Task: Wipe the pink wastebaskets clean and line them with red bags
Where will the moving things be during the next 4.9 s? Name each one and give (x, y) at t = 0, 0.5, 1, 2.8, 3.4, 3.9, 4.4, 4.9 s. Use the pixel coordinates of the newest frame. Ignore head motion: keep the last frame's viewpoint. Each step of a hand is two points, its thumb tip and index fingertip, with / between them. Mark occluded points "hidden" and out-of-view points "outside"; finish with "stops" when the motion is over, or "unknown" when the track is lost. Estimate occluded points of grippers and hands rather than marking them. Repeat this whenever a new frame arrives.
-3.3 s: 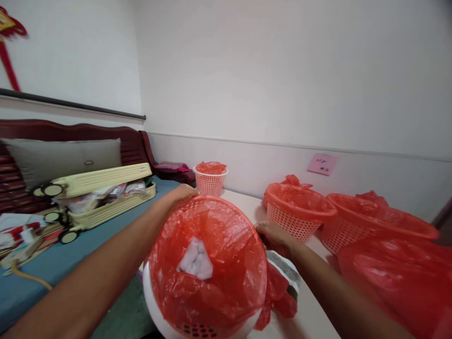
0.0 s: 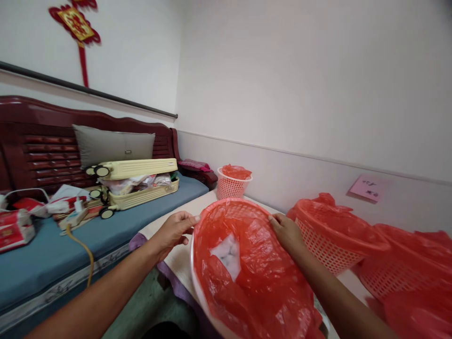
pale pink perforated wastebasket: (249, 274) (249, 273) (247, 270) (232, 255) stops
red plastic liner bag: (251, 269) (252, 266) (250, 263) (234, 233) stops
left hand: (203, 215)/(196, 223) (200, 227)/(196, 233) (200, 234)/(202, 233) (193, 219)/(190, 212) (192, 226)/(201, 216) (188, 229)/(189, 231) (190, 242)/(193, 239) (206, 244)/(213, 231)
right hand: (270, 215)/(268, 222) (271, 217)/(269, 223) (270, 216)/(268, 222) (274, 244)/(275, 246) (279, 256)/(279, 243) (283, 256)/(283, 259) (286, 264)/(286, 268) (281, 258)/(274, 245)

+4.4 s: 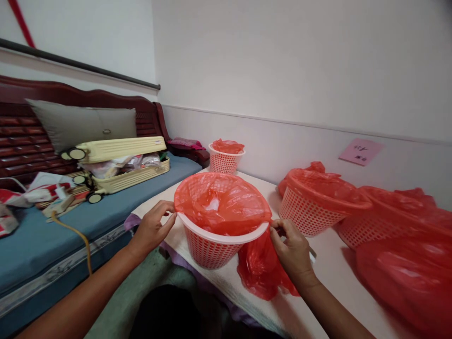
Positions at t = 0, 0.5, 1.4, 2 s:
left hand: (176, 216)/(179, 213) (191, 216)/(197, 202) (188, 232)/(195, 231) (187, 233)/(194, 231)
right hand: (273, 227)/(273, 230) (267, 221)/(262, 211) (271, 235)/(265, 231) (265, 238)/(259, 235)

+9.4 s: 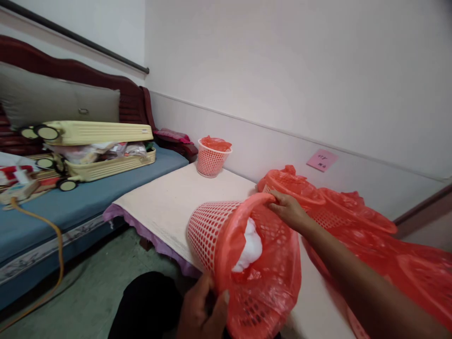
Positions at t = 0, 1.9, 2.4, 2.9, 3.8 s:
pale pink perforated wastebasket: (242, 259) (210, 218) (210, 215) (226, 215) (221, 218)
red plastic liner bag: (258, 266) (210, 213) (209, 207) (225, 206) (221, 211)
left hand: (226, 289)/(226, 297) (189, 179)/(190, 181) (187, 177)/(190, 179) (206, 237)/(213, 226) (187, 245)/(194, 241)
right hand: (264, 202)/(264, 204) (264, 205)/(258, 206) (253, 212)/(251, 211) unknown

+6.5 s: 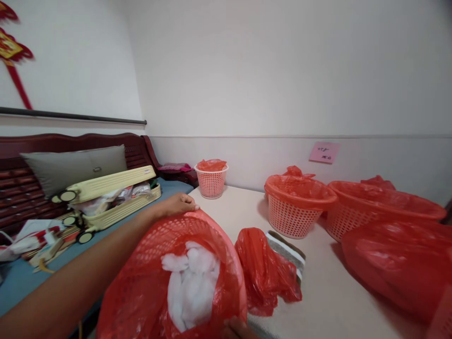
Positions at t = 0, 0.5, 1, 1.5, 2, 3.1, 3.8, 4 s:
pale pink perforated wastebasket: (177, 281) (190, 273) (200, 262) (204, 255) (208, 244) (198, 245) (201, 244) (201, 241)
red plastic liner bag: (177, 279) (190, 271) (200, 260) (203, 251) (211, 230) (200, 230) (200, 229) (200, 226)
left hand: (202, 208)/(190, 215) (185, 215)/(183, 221) (163, 205)/(168, 219) (171, 206)/(172, 217) (172, 220)/(175, 224) (159, 250)/(156, 251) (201, 269)/(204, 254) (194, 260)/(194, 259)

